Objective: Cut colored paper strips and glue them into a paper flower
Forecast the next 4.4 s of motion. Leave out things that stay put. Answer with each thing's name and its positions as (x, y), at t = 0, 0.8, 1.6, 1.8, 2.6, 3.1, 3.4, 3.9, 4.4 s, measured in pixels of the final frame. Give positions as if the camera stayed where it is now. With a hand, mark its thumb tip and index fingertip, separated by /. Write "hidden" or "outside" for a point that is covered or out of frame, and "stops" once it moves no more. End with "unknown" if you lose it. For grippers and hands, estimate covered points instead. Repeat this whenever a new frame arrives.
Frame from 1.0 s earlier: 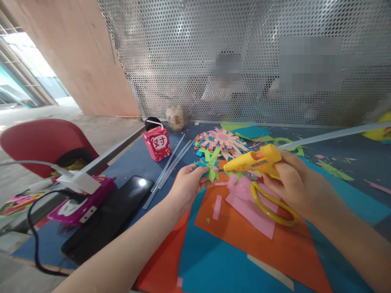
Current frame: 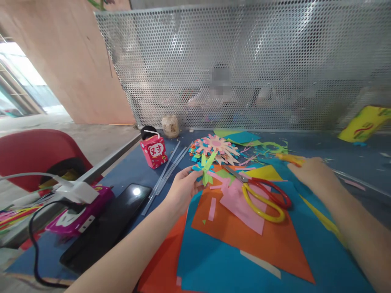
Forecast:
yellow hot glue gun: (285, 154) (297, 170) stops
small green and blue paper flower: (205, 168) (217, 177) (227, 182) (228, 183) (227, 184) (229, 185) (231, 192) (233, 183) (230, 184)
left hand: (203, 171)/(202, 169) (219, 177)/(218, 176) (227, 184)/(226, 184) (227, 184)/(227, 184) (228, 185)/(229, 183) (217, 187)/(234, 188) (225, 196)/(239, 198) (227, 194)/(223, 170) (216, 186)/(224, 185)

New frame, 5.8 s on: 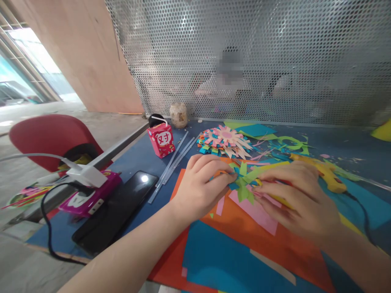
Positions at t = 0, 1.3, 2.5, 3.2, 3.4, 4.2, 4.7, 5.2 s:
small green and blue paper flower: (243, 181) (241, 177) (241, 176) (240, 181) (241, 182) (242, 186) (221, 158) (224, 156)
left hand: (231, 179)/(235, 180) (234, 185)/(235, 183) (229, 179)/(234, 179) (244, 186)/(237, 187) (247, 189)/(237, 190) (250, 198)/(237, 196) (224, 161)/(215, 168) (227, 161)/(217, 166)
right hand: (258, 191)/(259, 194) (259, 181)/(259, 181) (257, 185)/(259, 183) (262, 174)/(253, 166) (260, 176)/(249, 167) (249, 188)/(252, 190) (250, 200)/(254, 207) (236, 180)/(242, 173)

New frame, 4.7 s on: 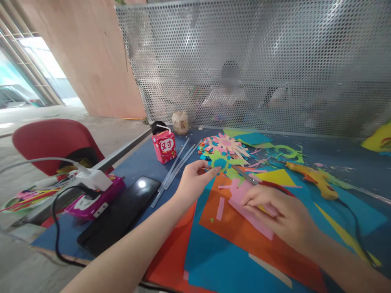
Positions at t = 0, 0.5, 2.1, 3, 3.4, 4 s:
small green and blue paper flower: (221, 164) (224, 163) (237, 182) (243, 184) (244, 184) (228, 165)
left hand: (224, 167)/(215, 174) (227, 168)/(218, 172) (222, 179)/(226, 183) (229, 183)/(232, 188) (230, 184)/(234, 189) (231, 170)/(222, 173)
right hand: (249, 204)/(252, 211) (236, 186)/(241, 179) (270, 232)/(272, 258) (255, 200)/(258, 226) unknown

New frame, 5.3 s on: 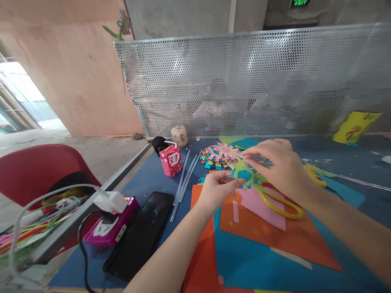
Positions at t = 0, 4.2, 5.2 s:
yellow hot glue gun: (313, 174) hidden (269, 153)
small green and blue paper flower: (245, 175) (224, 190) (228, 192)
left hand: (250, 181)/(241, 181) (218, 181)/(214, 173) (238, 217)/(243, 183)

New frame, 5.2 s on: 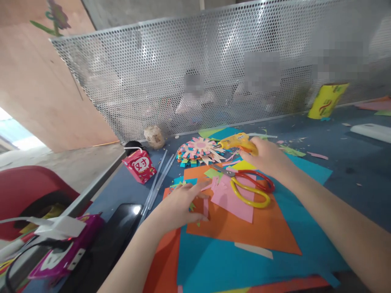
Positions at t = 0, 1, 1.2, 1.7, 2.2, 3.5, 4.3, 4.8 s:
yellow hot glue gun: (241, 143) (227, 149) (226, 151) (222, 156) (217, 160) (215, 163) stops
short pink paper strip: (206, 208) (188, 176) (185, 174) (186, 176) (188, 176) (186, 176) stops
left hand: (206, 219)/(212, 181) (191, 171)/(190, 173) (186, 167)/(185, 179) (187, 167)/(185, 182) (188, 168)/(186, 180) (186, 167)/(182, 182) (186, 166)/(183, 181) (184, 165)/(184, 178)
right hand: (240, 152)/(247, 150) (227, 164)/(238, 158) (227, 168)/(237, 160) (225, 172)/(234, 162) (223, 173)/(232, 167) (223, 174)/(229, 170) stops

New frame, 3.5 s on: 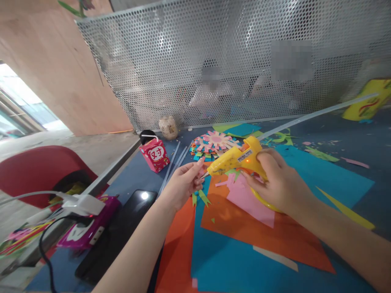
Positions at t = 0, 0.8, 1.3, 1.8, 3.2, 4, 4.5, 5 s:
yellow hot glue gun: (242, 157) (241, 158) (242, 158) (242, 158) (258, 145) (301, 150) (313, 159) (313, 159)
short pink paper strip: (202, 168) (200, 168) (199, 167) (199, 168) (198, 169) (201, 172) (209, 181) (208, 172)
left hand: (206, 159)/(199, 174) (206, 158)/(200, 173) (204, 157)/(201, 171) (205, 157)/(198, 174) (202, 159)/(201, 169) (207, 162)/(199, 178) (216, 170)/(208, 183) (212, 167)/(212, 183)
right hand: (245, 171)/(253, 167) (245, 171)/(253, 167) (246, 171)/(254, 169) (246, 171)/(254, 168) (260, 160)/(273, 153) (292, 144)/(294, 136) (247, 161)/(241, 155) (234, 178)/(229, 181)

